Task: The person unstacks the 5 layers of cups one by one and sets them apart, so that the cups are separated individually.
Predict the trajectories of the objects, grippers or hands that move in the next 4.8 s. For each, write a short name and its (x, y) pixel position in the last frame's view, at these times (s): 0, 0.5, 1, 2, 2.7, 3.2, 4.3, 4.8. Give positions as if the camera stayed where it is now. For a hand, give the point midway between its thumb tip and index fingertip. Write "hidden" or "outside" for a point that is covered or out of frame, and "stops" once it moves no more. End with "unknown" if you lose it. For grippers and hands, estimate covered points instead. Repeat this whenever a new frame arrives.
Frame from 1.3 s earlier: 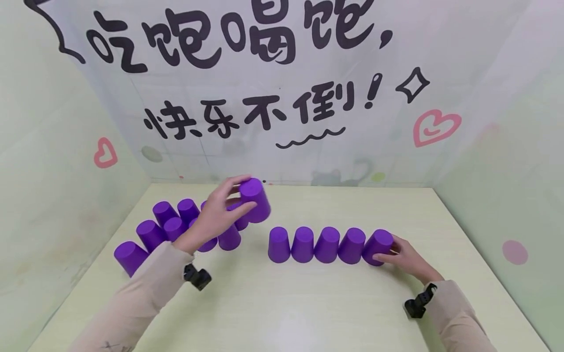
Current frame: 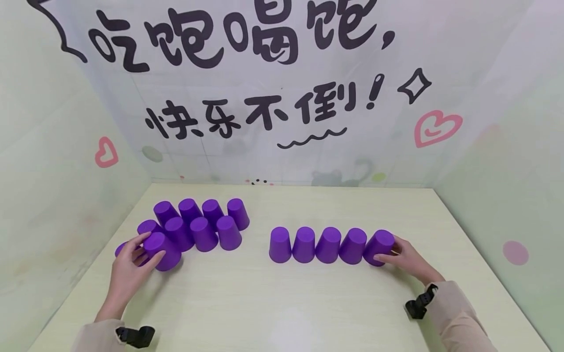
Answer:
purple plastic cup: (279, 244) (279, 244) (279, 244) (279, 244) (279, 244) (279, 244) (255, 242) (210, 247)
left hand: (155, 244) (157, 247) (156, 248) (181, 218) (266, 223) (283, 234) (258, 234) (210, 240)

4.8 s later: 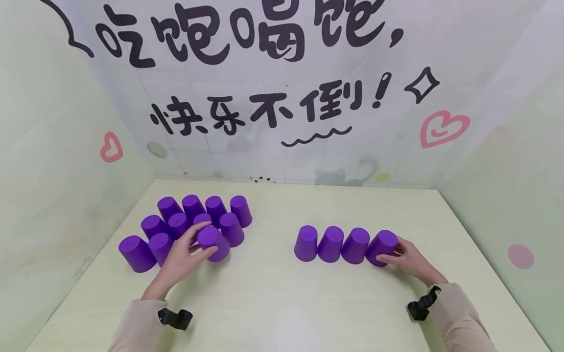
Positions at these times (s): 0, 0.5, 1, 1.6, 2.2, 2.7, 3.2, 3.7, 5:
purple plastic cup: (213, 243) (195, 251) stops
purple plastic cup: (306, 243) (306, 243) (306, 243) (306, 243) (306, 243) (306, 243) (306, 244) (282, 238) (225, 251)
left hand: (213, 236) (195, 243) (192, 245) (197, 227) (273, 214) (312, 231) (313, 235) (288, 230) (228, 242)

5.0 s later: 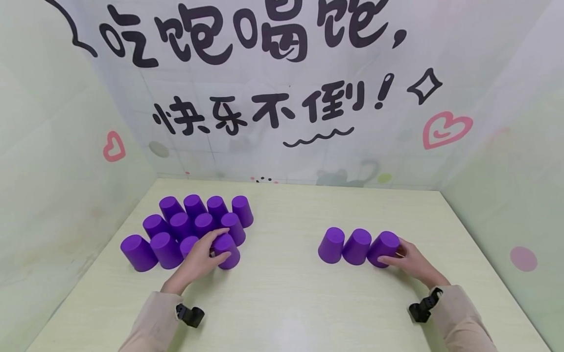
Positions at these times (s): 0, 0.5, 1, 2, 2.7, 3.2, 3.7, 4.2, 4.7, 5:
purple plastic cup: (331, 245) (331, 245) (331, 245) (333, 245) (333, 248) (317, 234) (279, 213) (269, 214) stops
left hand: (229, 242) (226, 242) (236, 228) (345, 236) (344, 242) (327, 226) (284, 203) (273, 203) stops

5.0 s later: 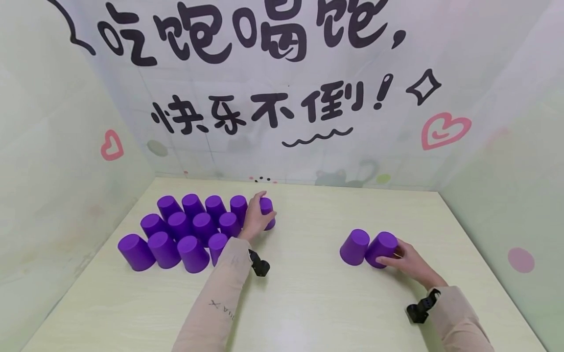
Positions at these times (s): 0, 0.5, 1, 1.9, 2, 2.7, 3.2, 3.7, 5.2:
purple plastic cup: (354, 246) (354, 246) (354, 246) (355, 247) (351, 244) (293, 223) (263, 232) (260, 233) (258, 233)
left hand: (271, 201) (302, 185) (359, 219) (365, 239) (361, 236) (298, 216) (267, 222) (264, 223) (262, 224)

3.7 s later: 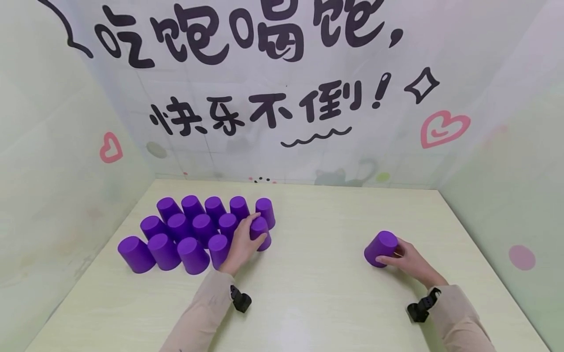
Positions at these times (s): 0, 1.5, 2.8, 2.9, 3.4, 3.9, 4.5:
purple plastic cup: (381, 248) (381, 249) (294, 244) (285, 249) (263, 260) (258, 263) (255, 263)
right hand: (382, 250) (382, 250) (292, 246) (283, 250) (260, 261) (254, 265) (252, 266)

